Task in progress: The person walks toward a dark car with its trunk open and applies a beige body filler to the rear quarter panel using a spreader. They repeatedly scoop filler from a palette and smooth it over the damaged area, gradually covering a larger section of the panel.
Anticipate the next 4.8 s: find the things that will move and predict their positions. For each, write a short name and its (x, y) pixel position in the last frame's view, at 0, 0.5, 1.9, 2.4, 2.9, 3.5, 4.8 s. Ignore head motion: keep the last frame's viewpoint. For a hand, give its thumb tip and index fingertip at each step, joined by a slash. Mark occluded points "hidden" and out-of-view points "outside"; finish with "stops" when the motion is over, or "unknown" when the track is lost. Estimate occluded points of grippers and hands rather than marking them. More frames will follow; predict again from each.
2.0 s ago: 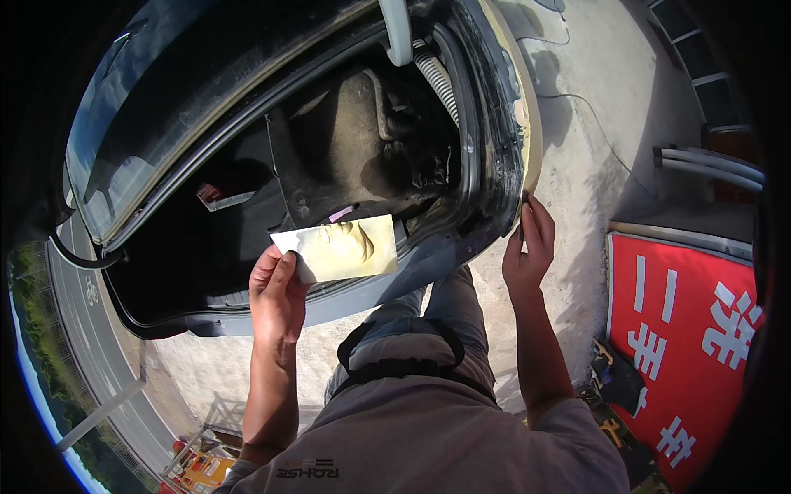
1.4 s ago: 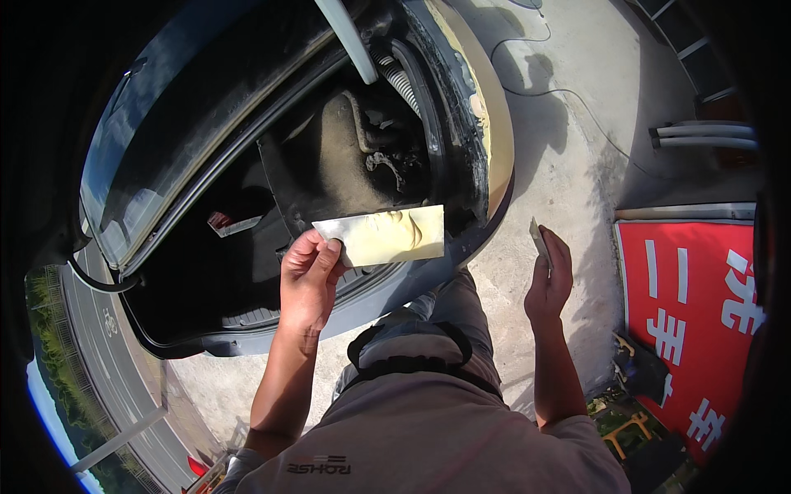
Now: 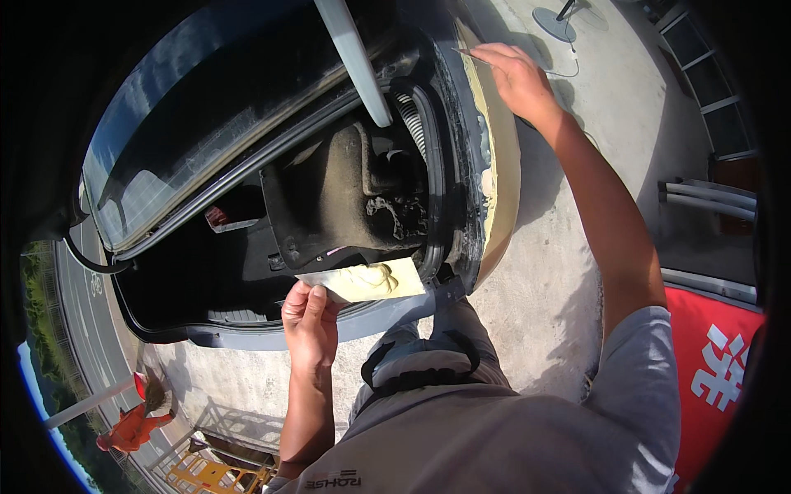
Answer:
narrow metal filler palette: (363, 282) (367, 288) (337, 273) (345, 284) (391, 283) (370, 226) (396, 322)
wide metal spreader: (471, 54) (479, 302) (501, 138) (468, 314) (523, 299) (549, 113) (481, 311)
left hand: (316, 286)/(324, 281) (317, 277)/(324, 281) (290, 274)/(297, 266) (297, 278)/(304, 276) (346, 265)/(356, 253) (331, 219)/(337, 201) (352, 336)/(355, 319)
right hand: (497, 64)/(476, 51) (481, 323)/(465, 308) (517, 167)/(505, 146) (468, 339)/(462, 322) (533, 302)/(523, 288) (558, 118)/(553, 106) (480, 330)/(480, 316)

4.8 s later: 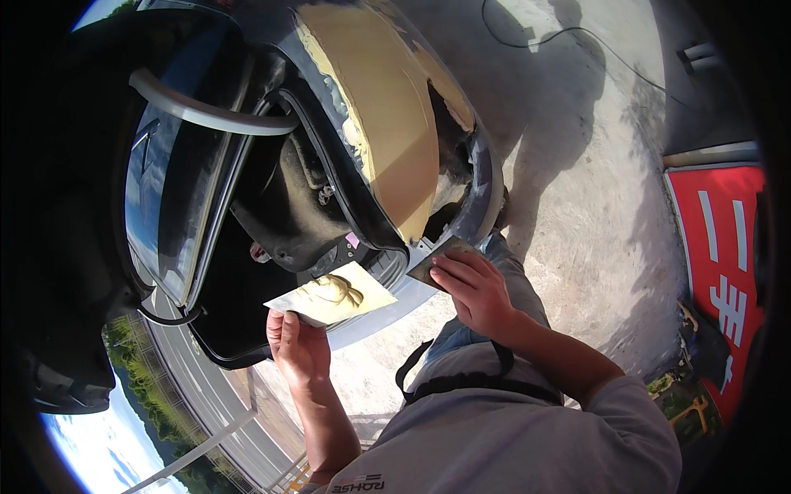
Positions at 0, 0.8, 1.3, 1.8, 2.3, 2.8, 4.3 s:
narrow metal filler palette: (331, 295) (374, 307) (370, 306) (358, 309) (413, 310) (374, 306) (389, 308)
wide metal spreader: (440, 263) (460, 136) (450, 153) (447, 233) (471, 251) (479, 245) (460, 304)
left hand: (285, 314)/(285, 299) (326, 320)/(331, 310) (317, 323)/(316, 310) (308, 328)/(309, 315) (363, 311)/(370, 307) (328, 319)/(335, 312) (345, 319)/(352, 311)
right hand: (452, 285)/(434, 270) (469, 118)/(460, 115) (448, 130)/(447, 141) (440, 216)/(445, 223) (490, 244)/(482, 250) (485, 232)/(481, 232) (476, 301)/(479, 301)

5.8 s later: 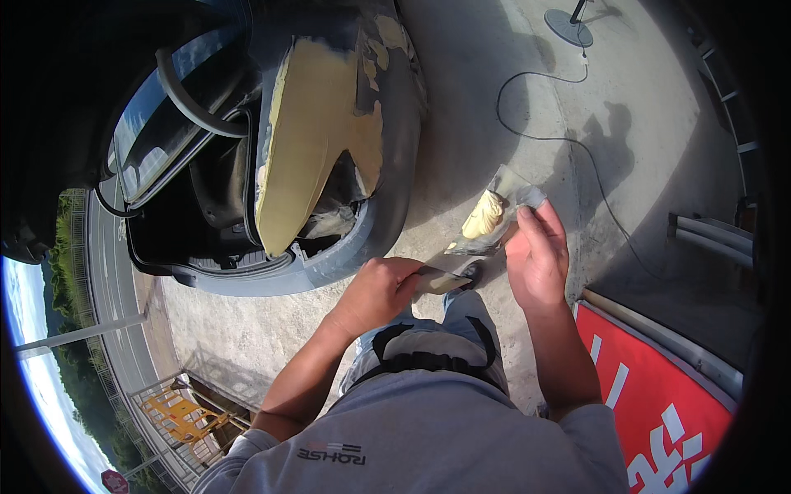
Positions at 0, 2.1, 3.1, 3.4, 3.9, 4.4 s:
narrow metal filler palette: (435, 280) (453, 144) (411, 230) (397, 256) (389, 225) (396, 227)
wide metal spreader: (494, 212) (487, 116) (434, 97) (400, 95) (367, 64) (363, 57)
left hand: (417, 279)/(422, 270) (413, 160)/(413, 155) (389, 246)/(387, 242) (376, 286)/(368, 276) (380, 246)/(372, 240) (386, 246)/(377, 243)
right hand: (528, 207)/(518, 185) (488, 98)/(476, 104) (446, 91)/(437, 85) (412, 99)/(403, 95) (374, 67)/(367, 58) (371, 66)/(362, 55)

